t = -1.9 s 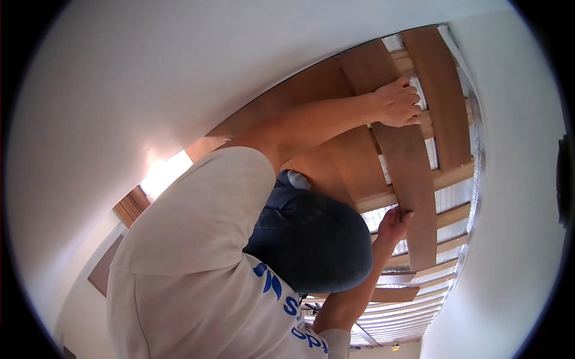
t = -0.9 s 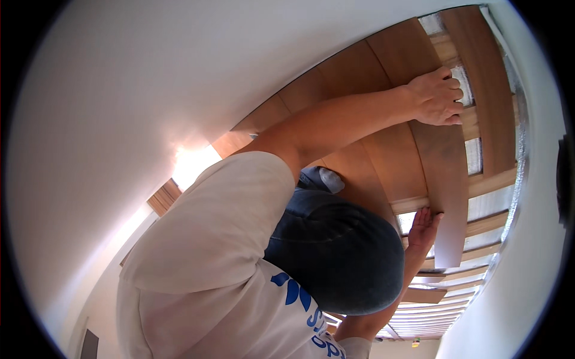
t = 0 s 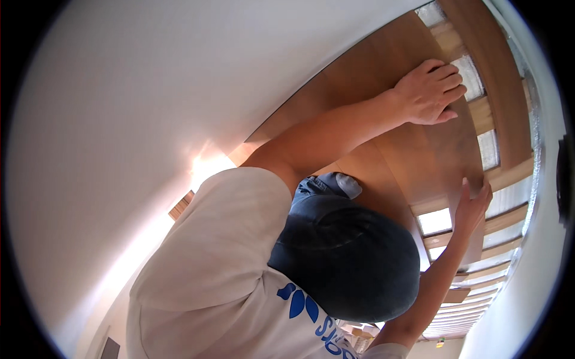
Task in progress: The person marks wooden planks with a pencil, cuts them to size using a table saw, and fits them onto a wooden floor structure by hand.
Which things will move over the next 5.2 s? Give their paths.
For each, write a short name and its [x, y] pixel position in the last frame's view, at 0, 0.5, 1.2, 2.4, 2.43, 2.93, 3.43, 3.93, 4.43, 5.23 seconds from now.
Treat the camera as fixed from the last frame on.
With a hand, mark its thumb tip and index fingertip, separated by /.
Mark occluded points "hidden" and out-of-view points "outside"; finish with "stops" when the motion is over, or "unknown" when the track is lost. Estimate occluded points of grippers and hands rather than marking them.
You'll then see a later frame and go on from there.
long brown floor plank: [461, 180] [468, 189] [461, 174] stops
short brown floor plank: [499, 72] [499, 72] [500, 68] [478, 69] [478, 69] [478, 68] [479, 69] [477, 69] [476, 65] [483, 70]
left hand: [454, 114]/[461, 91] [447, 101]/[459, 80] [431, 75]/[446, 78] [435, 82]/[449, 79] [435, 82]/[449, 80] [434, 84]/[450, 80] [434, 83]/[450, 82] [427, 102]/[440, 77] [415, 109]/[432, 84] [412, 105]/[429, 83]
right hand: [466, 179]/[486, 175] [473, 177]/[486, 174] [493, 99]/[518, 70] [487, 108]/[512, 102] [486, 112]/[510, 107] [492, 91]/[513, 91] [486, 86]/[505, 85] [485, 87]/[504, 86] [475, 84]/[498, 79] [433, 103]/[452, 82]

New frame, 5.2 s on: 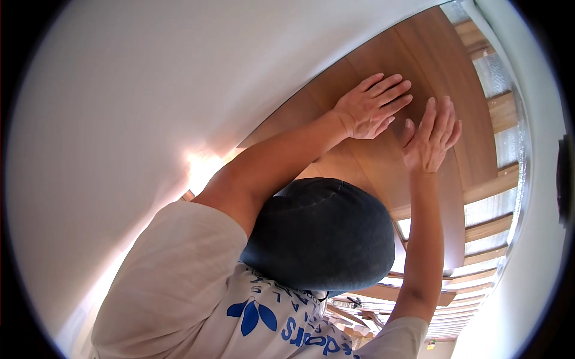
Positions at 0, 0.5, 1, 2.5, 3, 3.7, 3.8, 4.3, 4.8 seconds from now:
short brown floor plank: [463, 85] [456, 81] [458, 81] [472, 115] stops
brown plank with printed tan underside: hidden hidden hidden [369, 287] [379, 271] [386, 293] [400, 285] [430, 242] [381, 254]
left hand: [390, 119]/[408, 98] [390, 120]/[408, 100] [390, 119]/[408, 98] [357, 123]/[377, 111] [298, 139]/[313, 126] [408, 114]/[424, 98] [432, 101]/[444, 84] [439, 70]/[446, 63] [443, 132]/[443, 101]
right hand: [409, 117]/[429, 98] [458, 77]/[485, 75] [452, 75]/[479, 74] [376, 294]/[380, 292] [370, 263]/[378, 277] [359, 294]/[380, 296] [364, 295]/[389, 295] [398, 281]/[424, 260] [352, 309]/[356, 275]

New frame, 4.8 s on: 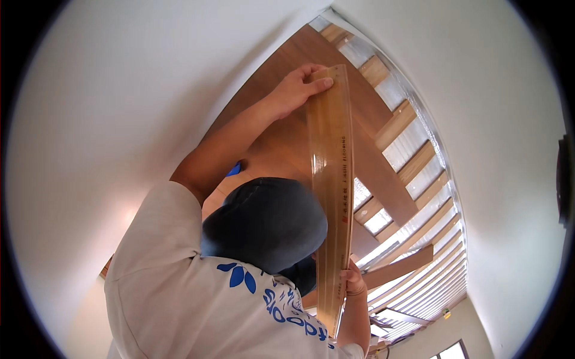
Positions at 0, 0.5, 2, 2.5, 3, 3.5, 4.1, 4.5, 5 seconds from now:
brown plank with printed tan underside: [334, 197] [357, 213] [333, 193] [346, 220] [341, 239] [341, 242] [315, 198] [299, 204] [301, 222]
blue utility knife: [234, 169] [232, 167] hidden [465, 162] [466, 197] [398, 287] [321, 317] [304, 323] [273, 299]
left hand: [329, 82]/[325, 72] [232, 174]/[229, 159] [338, 148]/[355, 144] [361, 169]/[377, 155] [362, 192]/[383, 166] [361, 197]/[375, 172] [340, 140]/[346, 117] [341, 122]/[345, 103] unknown
right hand: [343, 275]/[326, 250] [335, 293]/[326, 268] [339, 156]/[342, 150] [451, 172]/[476, 141] [454, 202]/[482, 160] [389, 275]/[418, 253] [314, 317]/[323, 307] [299, 326]/[305, 317] [279, 299]/[279, 300]

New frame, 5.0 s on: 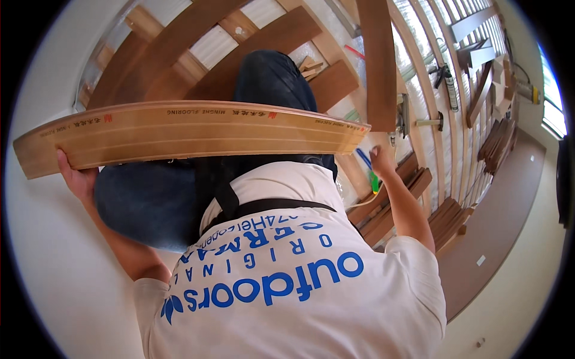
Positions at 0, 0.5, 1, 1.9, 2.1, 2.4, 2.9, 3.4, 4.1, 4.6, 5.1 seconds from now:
brown plank with printed tan underside: [181, 125] [186, 129] [183, 129] [182, 127] [173, 128] [174, 126] [146, 122] [144, 122] [109, 134] [109, 132] [120, 115]
blue utility knife: [365, 159] [353, 164] [353, 164] [353, 164] [353, 164] [353, 164] [353, 164] hidden hidden hidden hidden
thin wood strip: hidden hidden hidden [332, 115] [326, 114] [302, 83] [238, 99] outside hidden hidden hidden
right hand: [371, 150]/[375, 149] [374, 124]/[370, 121] [374, 125]/[375, 125] [343, 110]/[343, 99] [337, 110]/[338, 109] [375, 64]/[360, 66] [249, 99]/[249, 91] outside [60, 49]/[69, 51] unknown

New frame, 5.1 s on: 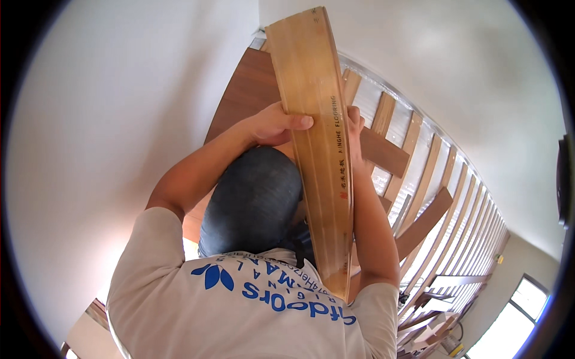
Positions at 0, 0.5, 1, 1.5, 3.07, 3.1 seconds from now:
brown plank with printed tan underside: [323, 162] [331, 160] [318, 140] [328, 91] [322, 60] [322, 61]
left hand: [309, 118]/[331, 104] [314, 121]/[329, 99] [290, 108]/[300, 96] [262, 85]/[270, 80] [263, 76]/[266, 73] [263, 76]/[266, 73]
right hand: [319, 127]/[321, 111] [366, 185]/[353, 180] [357, 206]/[330, 197] [363, 131]/[357, 103] [344, 86]/[340, 65] [344, 86]/[339, 65]

